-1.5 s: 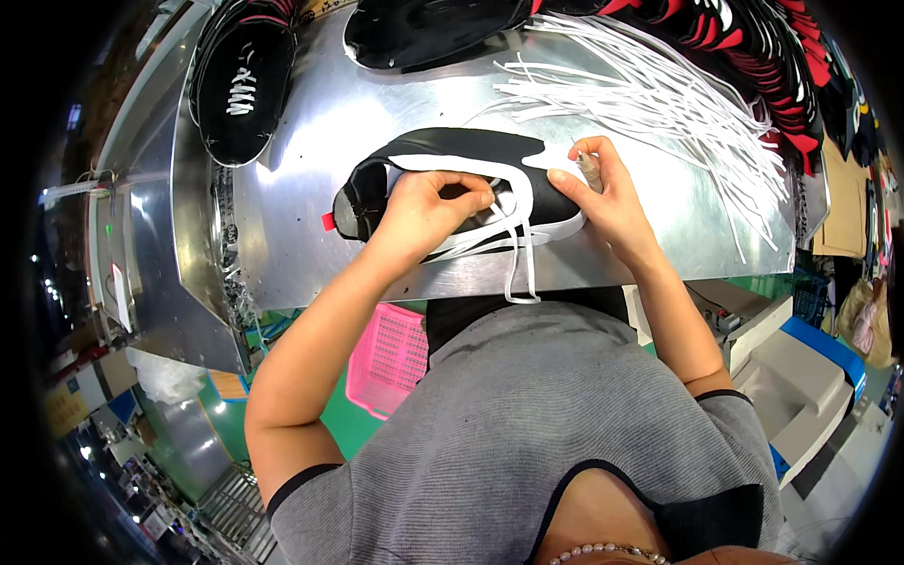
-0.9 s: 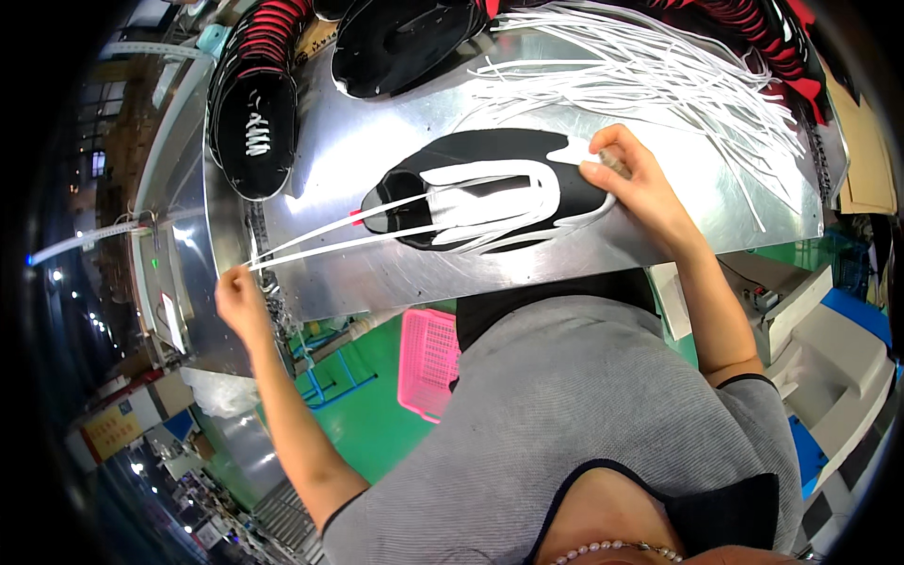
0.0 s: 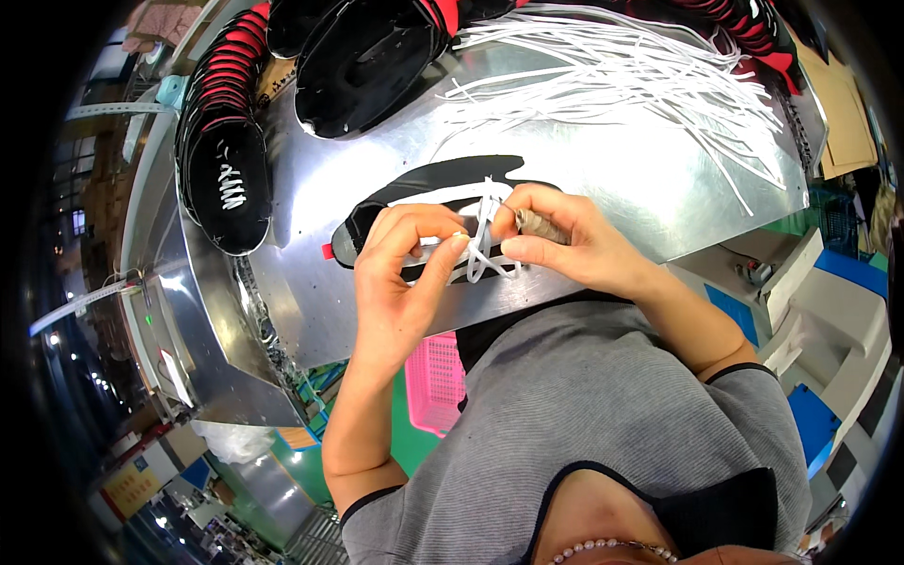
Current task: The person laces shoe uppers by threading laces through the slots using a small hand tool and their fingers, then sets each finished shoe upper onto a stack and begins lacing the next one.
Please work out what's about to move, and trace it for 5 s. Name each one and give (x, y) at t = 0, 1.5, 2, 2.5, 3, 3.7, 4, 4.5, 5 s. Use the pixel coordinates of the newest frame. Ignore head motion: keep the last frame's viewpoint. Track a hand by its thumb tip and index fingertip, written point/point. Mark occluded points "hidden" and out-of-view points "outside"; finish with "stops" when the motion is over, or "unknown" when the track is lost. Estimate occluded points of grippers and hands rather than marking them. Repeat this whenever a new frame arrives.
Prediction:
black and white shoe upper with red heel tab: (449, 219) (445, 236) (462, 238) (464, 235) (467, 231) (468, 227) (471, 225) (474, 220) (483, 225)
white shoelace: (483, 237) (497, 258) (509, 254) (518, 255) (514, 233) (505, 205) (503, 214) (503, 211) (513, 209)
small awl with wrapped handle: (534, 223) (500, 207) (527, 216) (509, 191) (493, 170) (526, 153) (532, 236) (529, 241) (559, 230)
left hand: (468, 246)/(463, 238) (466, 218)/(473, 229) (472, 225)/(468, 219) (478, 226)/(490, 239) (489, 218)/(482, 199) (488, 266)/(477, 263) (489, 258)/(476, 255) (493, 249)/(470, 236) (496, 250)/(485, 244)
right hand: (499, 253)/(499, 245) (488, 224)/(490, 190) (511, 223)/(516, 210) (504, 213)/(506, 200) (490, 180)/(490, 164) (510, 166)/(505, 149) (527, 240)/(518, 224) (523, 247)/(525, 226) (545, 243)/(545, 216)

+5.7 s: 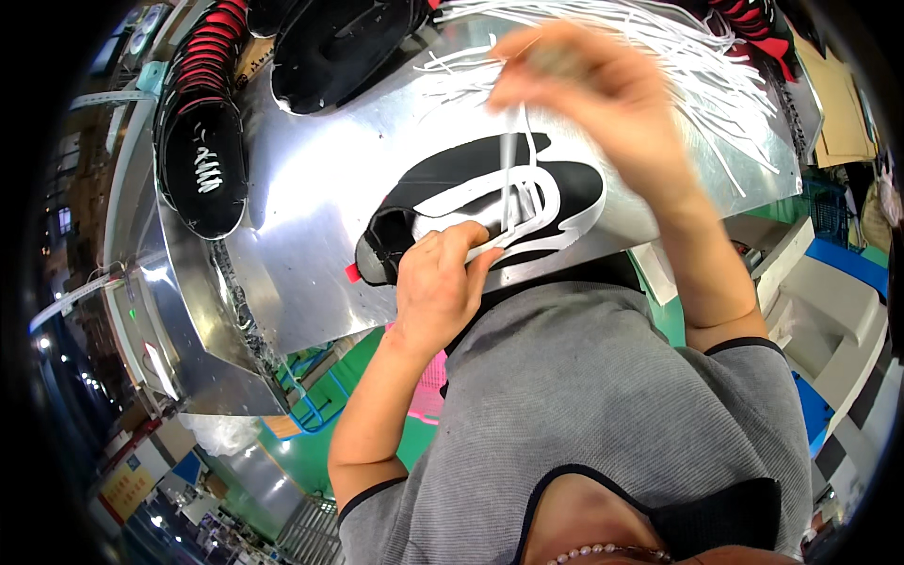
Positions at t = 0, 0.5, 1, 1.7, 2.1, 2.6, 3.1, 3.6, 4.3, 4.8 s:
black and white shoe upper with red heel tab: (480, 205) (457, 217) (465, 209) (467, 202) (435, 177) (456, 171) (454, 185) (461, 181) (466, 200) (453, 219)
white shoelace: (511, 169) (497, 213) (501, 221) (488, 211) (502, 203) (504, 195) (493, 169) (505, 165) (509, 185) (488, 231)
small awl with wrapped handle: (554, 64) (497, 166) (483, 226) (525, 157) (574, 321) (551, 235) (524, 146) (554, 202) (526, 214) (527, 197)
left hand: (495, 251)/(475, 227) (471, 206)/(437, 189) (468, 221)/(446, 187) (435, 224)/(421, 181) (461, 195)/(448, 191) (475, 203)/(469, 195) (496, 207)/(474, 186) (495, 197)/(469, 188) (490, 219)/(477, 212) (480, 240)/(483, 235)
right hand: (496, 121)/(475, 96) (481, 183)/(477, 167) (480, 212)/(481, 186) (516, 181)/(519, 155) (574, 317)/(562, 308) (525, 259)/(519, 255) (504, 155)/(502, 140) (537, 199)/(546, 187) (525, 216)/(538, 196) (499, 222)/(492, 201)

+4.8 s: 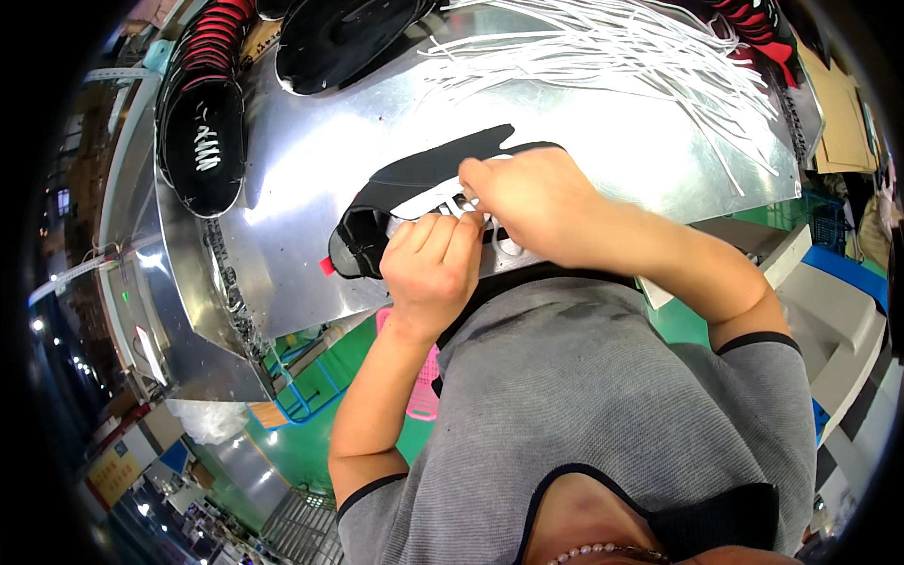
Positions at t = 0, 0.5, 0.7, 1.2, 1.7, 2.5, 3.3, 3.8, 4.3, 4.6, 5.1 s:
black and white shoe upper with red heel tab: (445, 202) (464, 196) (452, 203) (439, 207) (446, 199) (445, 190) (446, 171) stops
white shoelace: (480, 215) (486, 204) (489, 199) (481, 200) (486, 209) (478, 196) (470, 183) (469, 192) (469, 169) (463, 161) (472, 168)
small awl with wrapped handle: (521, 181) (523, 158) (523, 147) (480, 147) (498, 148) (525, 150) (556, 210) (504, 226) (506, 171) (497, 173) (502, 197)
left hand: (472, 224)/(474, 218) (484, 231)/(478, 215) (473, 214)/(431, 163) (466, 187)/(424, 164) (461, 191)/(435, 160) (455, 199)/(430, 155) (436, 200)/(402, 159) (446, 197)/(403, 139) (454, 202)/(425, 160) (465, 200)/(439, 187) (465, 207)/(453, 188)

